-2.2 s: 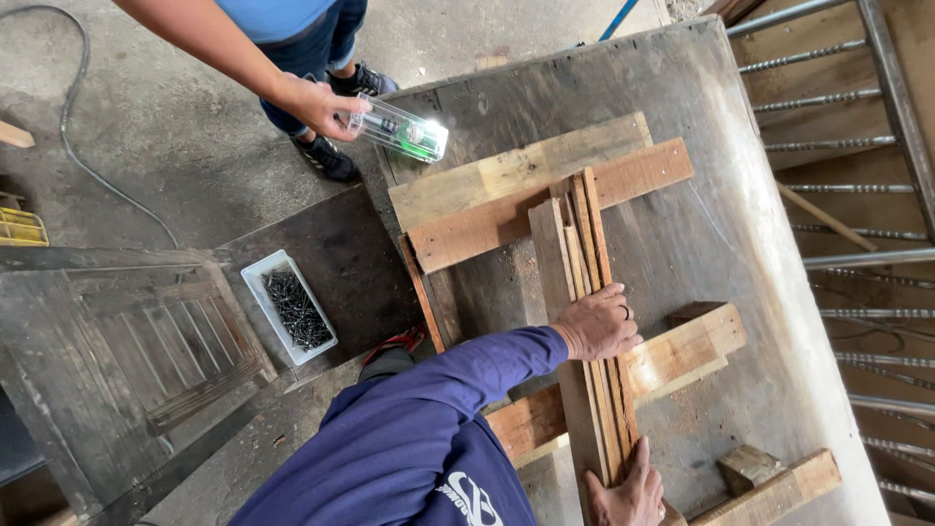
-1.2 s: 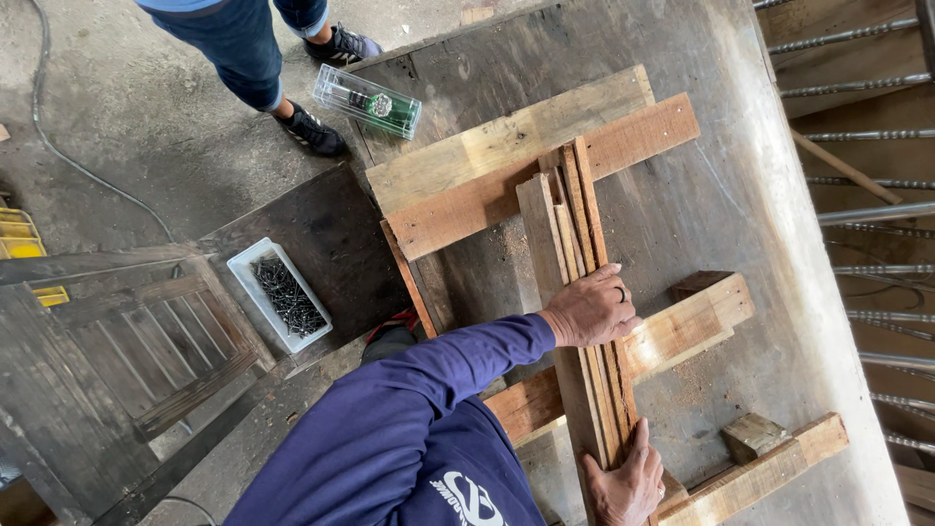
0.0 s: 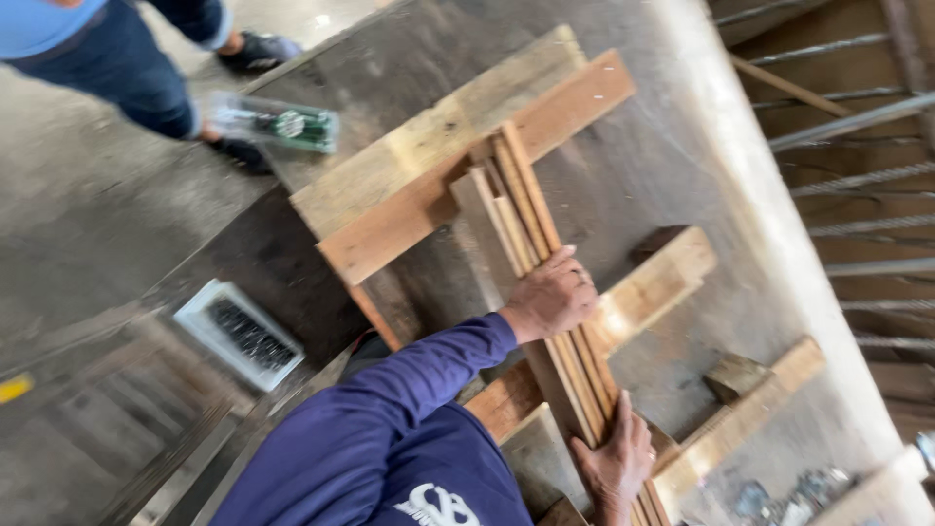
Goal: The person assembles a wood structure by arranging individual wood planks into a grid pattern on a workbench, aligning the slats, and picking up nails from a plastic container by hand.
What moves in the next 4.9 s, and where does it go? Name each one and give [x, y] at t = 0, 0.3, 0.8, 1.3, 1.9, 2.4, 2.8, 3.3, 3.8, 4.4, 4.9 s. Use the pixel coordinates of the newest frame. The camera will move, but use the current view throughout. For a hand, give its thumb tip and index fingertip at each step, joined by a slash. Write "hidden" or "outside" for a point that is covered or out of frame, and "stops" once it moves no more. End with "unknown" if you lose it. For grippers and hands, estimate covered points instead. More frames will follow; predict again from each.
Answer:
stack of wooden slats: [562, 339] [517, 315] [584, 351] [590, 369] [584, 352] [590, 362] [588, 358] [597, 363] [605, 367] [574, 385] [551, 401]
light reddish wooden plank: hidden hidden hidden hidden hidden hidden hidden hidden hidden [578, 387] [555, 389]
left hand: [596, 301]/[583, 297] [594, 292]/[584, 287] [642, 310]/[624, 302] [642, 321]/[620, 315] [645, 354]/[626, 345] [644, 346]/[622, 339] [640, 344]/[617, 338] [643, 347]/[615, 342] [643, 352]/[618, 350] [566, 389]/[557, 379] [584, 401]/[572, 393]
right hand: [571, 442]/[627, 390] [571, 421]/[619, 373] [609, 445]/[665, 398] [612, 462]/[667, 413] [613, 397]/[671, 349] [613, 432]/[675, 391] [605, 469]/[663, 425] [607, 472]/[670, 425] [609, 485]/[673, 439] [557, 486]/[612, 476] [561, 481]/[579, 468]

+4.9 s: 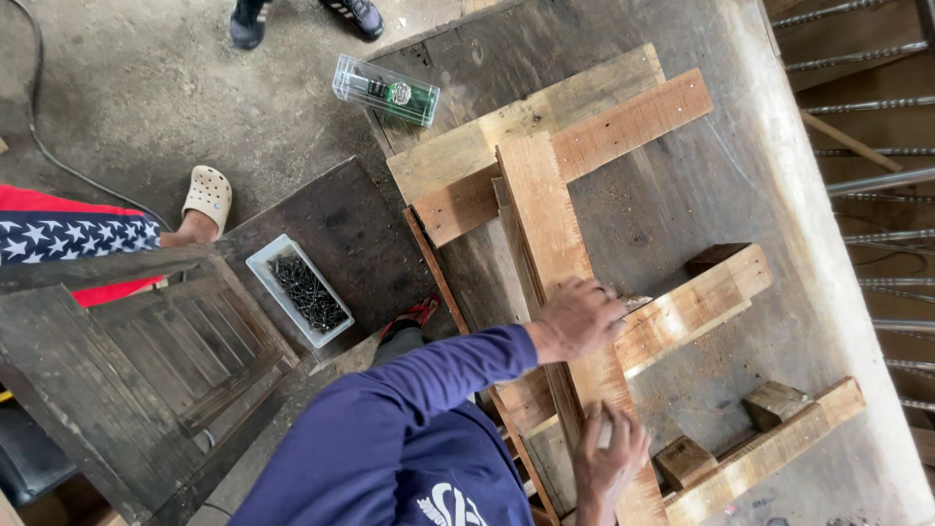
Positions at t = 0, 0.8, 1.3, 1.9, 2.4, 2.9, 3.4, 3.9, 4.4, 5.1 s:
stack of wooden slats: [577, 351] [569, 330] [572, 342] [528, 301] stops
light reddish wooden plank: [584, 336] [583, 325] [586, 335] [550, 288] stops
left hand: [625, 327]/[612, 322] [635, 300]/[625, 296] [633, 305]/[620, 298] [614, 271]/[592, 265] [612, 267]/[592, 261] [608, 263]/[590, 258] [608, 270]/[588, 262] [601, 273]/[581, 269] [589, 271]/[572, 266] [570, 268]/[577, 255]
right hand: [594, 411]/[610, 400] [591, 316]/[609, 320] [582, 339]/[608, 323] [566, 379]/[609, 354] [564, 369]/[610, 344] [553, 364]/[604, 336] [550, 358]/[600, 330] [588, 335]/[603, 330] [555, 298]/[585, 293] [568, 283]/[596, 275]

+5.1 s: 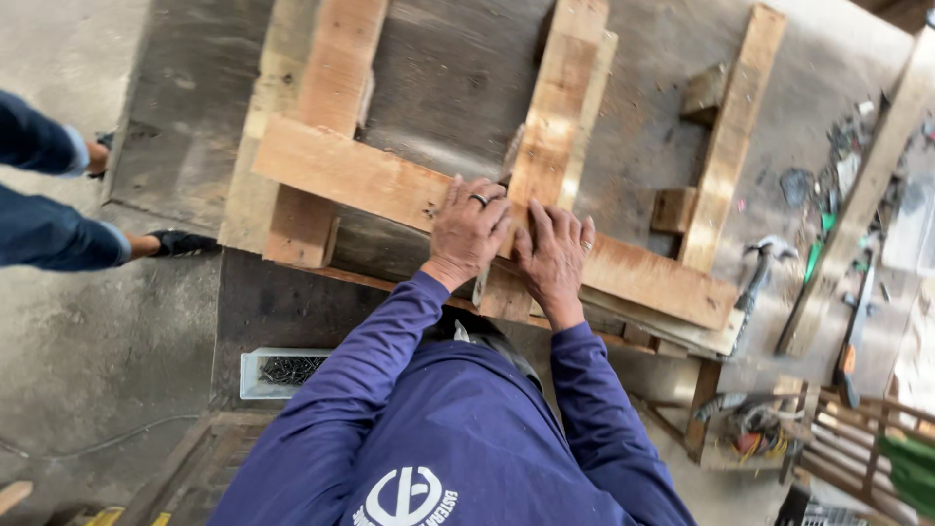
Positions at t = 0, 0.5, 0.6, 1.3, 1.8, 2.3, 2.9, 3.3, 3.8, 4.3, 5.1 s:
light reddish wooden plank: [497, 224] [497, 224] [497, 224] [497, 224] [497, 224] [497, 224] [497, 224] [511, 242] [522, 229] [502, 147] [471, 171]
left hand: [510, 220]/[506, 205] [510, 218]/[506, 201] [509, 217]/[506, 201] [510, 220]/[505, 204] [531, 333]/[553, 321] [555, 282]/[550, 265] [519, 304]/[527, 293] [501, 188]/[487, 183] [499, 175]/[490, 175] [489, 98]/[476, 101] outside
right hand: [521, 232]/[537, 203] [518, 229]/[535, 200] [517, 229]/[534, 200] [518, 231]/[533, 205] [520, 232]/[537, 205] [522, 238]/[538, 211] [512, 247]/[531, 217] [478, 255]/[500, 207] [475, 240]/[485, 191] [463, 149]/[466, 122] [235, 3]/[253, 12]

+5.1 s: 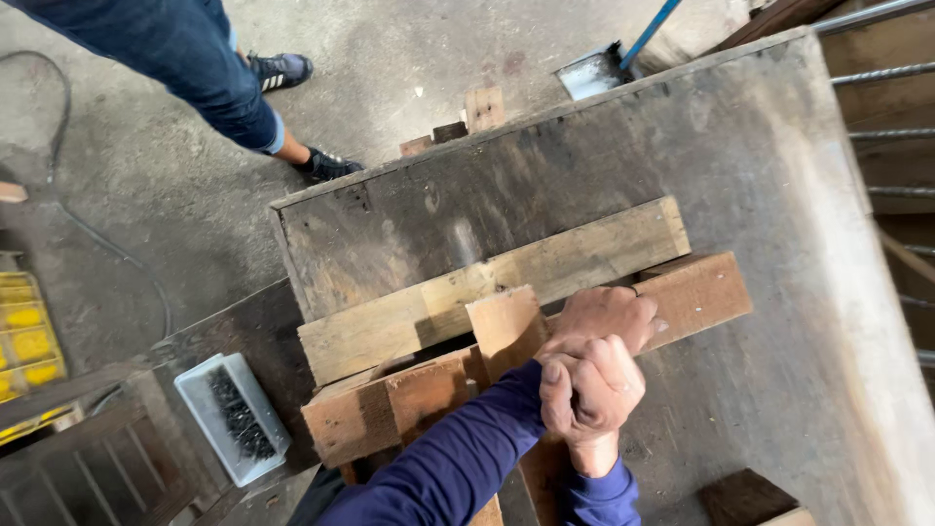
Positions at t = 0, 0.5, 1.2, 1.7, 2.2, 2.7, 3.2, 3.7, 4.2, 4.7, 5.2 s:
light reddish wooden plank: [544, 453] [544, 453] [544, 453] [544, 453] [544, 453] [544, 453] [629, 457] [654, 478] [670, 483] stops
left hand: [659, 364]/[641, 348] [638, 327]/[629, 314] [631, 310]/[621, 307] [631, 308]/[623, 310] [625, 288]/[619, 276] [695, 247]/[681, 247] [655, 466]/[665, 423] [652, 471]/[664, 431] [652, 468]/[645, 434] [642, 470]/[631, 449] [644, 464]/[629, 442]
right hand: [555, 351]/[558, 365] [562, 320]/[558, 331] [552, 321]/[547, 326] [533, 326]/[533, 338] [523, 325]/[522, 314] [636, 374]/[667, 337] [615, 432]/[643, 403] [629, 441]/[658, 414] [592, 519]/[637, 498] [556, 505]/[592, 488] [556, 507]/[591, 489]

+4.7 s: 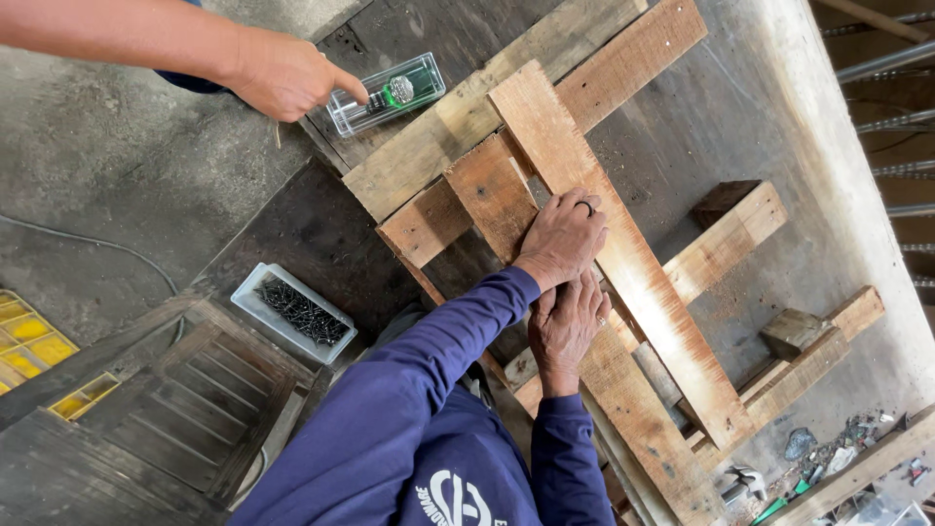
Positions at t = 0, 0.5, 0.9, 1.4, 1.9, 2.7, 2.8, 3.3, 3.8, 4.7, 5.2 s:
brown plank with dark stains: [581, 333] [581, 333] [581, 333] [581, 333] [581, 333] [581, 333] [581, 333] [599, 295] [591, 296] [561, 290] [579, 274]
left hand: [605, 231]/[593, 223] [605, 229]/[590, 222] [602, 232]/[586, 227] [478, 126]/[467, 101] outside [529, 201]/[533, 173] [588, 267]/[603, 246] [600, 386]/[676, 340] [589, 392]/[665, 342] [585, 398]/[650, 342] [573, 317]/[580, 292]
right hand: [547, 284]/[570, 262] [546, 280]/[570, 261] [544, 278]/[567, 262] [546, 276]/[575, 253] [545, 277]/[573, 252] [559, 264]/[590, 243] [568, 270]/[600, 249] [631, 446]/[652, 441] [674, 453]/[689, 449] [664, 416]/[681, 406] [654, 359]/[664, 345]

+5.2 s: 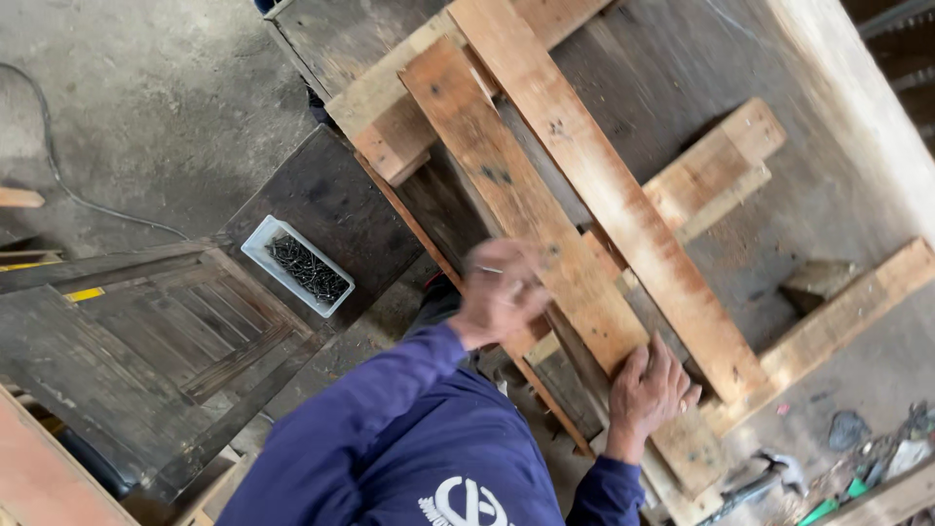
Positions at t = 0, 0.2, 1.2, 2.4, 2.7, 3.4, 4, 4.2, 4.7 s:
brown plank with dark stains: [562, 263] [559, 259] [517, 210] [594, 291] [620, 268] [659, 238] [693, 262] [752, 230] [806, 215]
reddish board with support blocks: [475, 66] [475, 66] [519, 58] [616, 64] [616, 64] [616, 64] hidden hidden hidden
left hand: [537, 292]/[533, 258] [433, 209]/[382, 188] [430, 202]/[389, 152] [559, 226]/[516, 213] [580, 258]/[527, 228] [648, 304]/[679, 253] [686, 303]/[737, 260] [708, 252]/[762, 206] [806, 251]/[830, 184]
right hand: [644, 351]/[658, 337] [639, 333]/[655, 318] [502, 202]/[518, 172] [615, 380]/[671, 328] [646, 384]/[679, 328] [672, 330]/[703, 297] [812, 455]/[808, 448] [852, 421]/[841, 415] [831, 384]/[823, 376]

